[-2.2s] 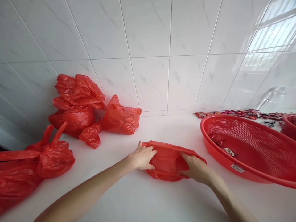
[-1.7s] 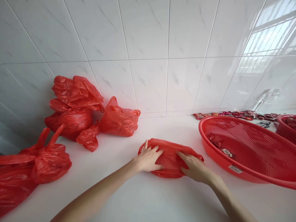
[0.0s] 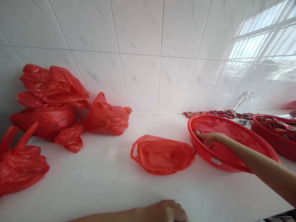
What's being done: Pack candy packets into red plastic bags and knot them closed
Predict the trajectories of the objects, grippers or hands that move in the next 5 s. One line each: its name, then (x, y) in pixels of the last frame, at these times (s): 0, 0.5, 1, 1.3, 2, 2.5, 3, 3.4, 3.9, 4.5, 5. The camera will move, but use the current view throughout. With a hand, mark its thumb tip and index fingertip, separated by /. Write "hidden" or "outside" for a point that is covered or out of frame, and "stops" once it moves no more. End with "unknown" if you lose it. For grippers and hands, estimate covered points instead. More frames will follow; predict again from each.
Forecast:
bunch of red candy packets: (200, 136) (199, 134) (206, 128) (199, 127) (163, 155) (165, 154) (168, 155) (165, 156) (163, 160) (163, 160) (161, 156)
left hand: outside outside outside (179, 213)/(185, 208) (169, 195)/(173, 189) (171, 194)/(176, 175) (163, 170)/(164, 159) (161, 155)/(162, 152) (162, 157)/(163, 155) (163, 158)/(162, 156) (161, 155)/(163, 158)
right hand: (202, 148)/(191, 134) (196, 139)/(198, 137) (200, 131)/(199, 129) (195, 130)/(190, 124) (166, 154)/(161, 154) (167, 154)/(162, 155) (168, 154)/(175, 164) (165, 161)/(179, 165) (165, 157)/(167, 158) (164, 157)/(166, 158) (169, 163)/(165, 162)

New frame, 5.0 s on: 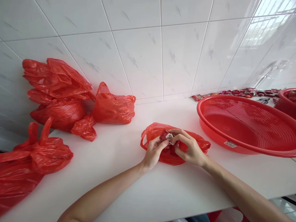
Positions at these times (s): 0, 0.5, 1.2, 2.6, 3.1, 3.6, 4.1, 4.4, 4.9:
bunch of red candy packets: (169, 141) (167, 144) (172, 147) (176, 134) (172, 136) (168, 144) stops
left hand: (170, 140)/(172, 143) (158, 137)/(156, 143) (168, 139)/(171, 139) (164, 140)/(163, 146) (172, 153)/(171, 159) (177, 164)/(182, 165) stops
right hand: (178, 147)/(174, 147) (173, 143)/(169, 138) (176, 136)/(171, 135) (182, 129)/(183, 132) (179, 133)/(180, 134) (171, 149)/(164, 141) (173, 143)/(167, 133) (172, 146)/(166, 137) (170, 144)/(164, 141)

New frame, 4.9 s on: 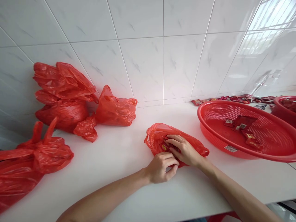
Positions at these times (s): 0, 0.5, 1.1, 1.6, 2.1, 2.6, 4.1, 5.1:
red plastic bag: (172, 143) (173, 140) (172, 142) (172, 140) (174, 140) (171, 144) (163, 130) (175, 153)
left hand: (177, 164)/(180, 167) (165, 148)/(167, 140) (166, 145)/(164, 141) (163, 146)/(165, 142) (169, 153)/(170, 157) (168, 152)/(171, 141) (123, 87)/(124, 86) (177, 91)/(175, 99)
right hand: (171, 145)/(164, 142) (174, 150)/(168, 139) (177, 153)/(171, 140) (179, 151)/(175, 145) (174, 147)/(173, 146) (178, 143)/(174, 142) (199, 93)/(200, 92) (173, 91)/(167, 70)

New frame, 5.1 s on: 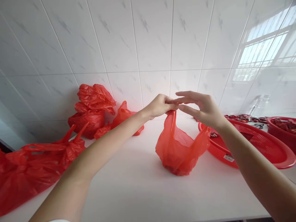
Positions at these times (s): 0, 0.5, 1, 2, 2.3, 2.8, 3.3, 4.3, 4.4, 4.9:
red plastic bag: (179, 151) (182, 151) (184, 140) (177, 146) (177, 147) (179, 147) (176, 146) (169, 147) (169, 145) (174, 149)
left hand: (180, 107)/(178, 111) (176, 106)/(177, 106) (170, 108)/(172, 100) (182, 112)/(183, 109) (176, 122)/(176, 121) (174, 129)/(177, 130) (178, 125)/(182, 124) (162, 122)/(158, 125) (162, 121)/(158, 124) (181, 129)/(181, 127)
right hand: (178, 106)/(174, 95) (230, 141)/(227, 121) (206, 119)/(198, 123) (177, 118)/(184, 130) (179, 118)/(178, 124) (181, 120)/(178, 123) (179, 122)/(176, 126) (181, 149)/(182, 154) (182, 147)/(182, 151) (179, 130)/(181, 135)

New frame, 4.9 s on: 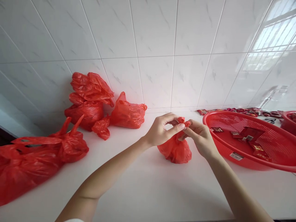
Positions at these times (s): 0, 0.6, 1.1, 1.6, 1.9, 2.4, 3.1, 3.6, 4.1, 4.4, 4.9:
red plastic bag: (176, 147) (169, 159) (51, 163) (45, 166) (62, 162) stops
red bag stuffed with bags: (128, 114) (128, 114) (128, 114) (128, 114) (128, 114) (130, 116) (132, 115) (132, 112) (139, 115) (140, 115) (143, 118)
left hand: (185, 125)/(185, 123) (170, 140)/(170, 141) (55, 142)/(56, 147) (50, 140)/(44, 138) (101, 108)/(102, 105) (134, 115)/(132, 114) (128, 107)/(129, 103) (117, 94)/(119, 90) (136, 115)/(137, 109) (134, 104)/(135, 105) (131, 102)/(133, 101)
right hand: (182, 126)/(183, 132) (179, 134)/(176, 135) (195, 136)/(193, 140) (191, 140)/(190, 145) (183, 146)/(184, 151) (179, 159)/(178, 162) (180, 161)/(178, 163) (180, 162)/(178, 165) (181, 161)/(177, 165) (181, 162)/(177, 165) (174, 157)/(168, 149)

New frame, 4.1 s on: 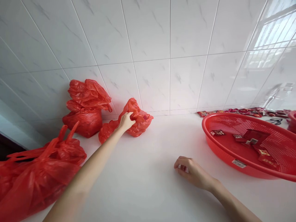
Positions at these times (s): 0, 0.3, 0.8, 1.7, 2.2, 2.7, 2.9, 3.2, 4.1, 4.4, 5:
red plastic bag: hidden hidden (132, 106) (143, 117) (171, 137) (179, 136) (176, 136) (173, 137) (179, 134) (169, 136) (166, 148)
left hand: (134, 120)/(135, 114) (131, 109)/(133, 110) (127, 107)/(130, 107) (127, 102)/(126, 101) (162, 125)/(163, 122) (157, 133)/(158, 125) (153, 130)/(153, 127) (150, 129)/(146, 120) (174, 141)/(175, 134) (165, 140)/(163, 133) (161, 160)/(166, 152)
right hand: (180, 169)/(176, 174) (180, 170)/(176, 174) (173, 164)/(166, 156) unknown

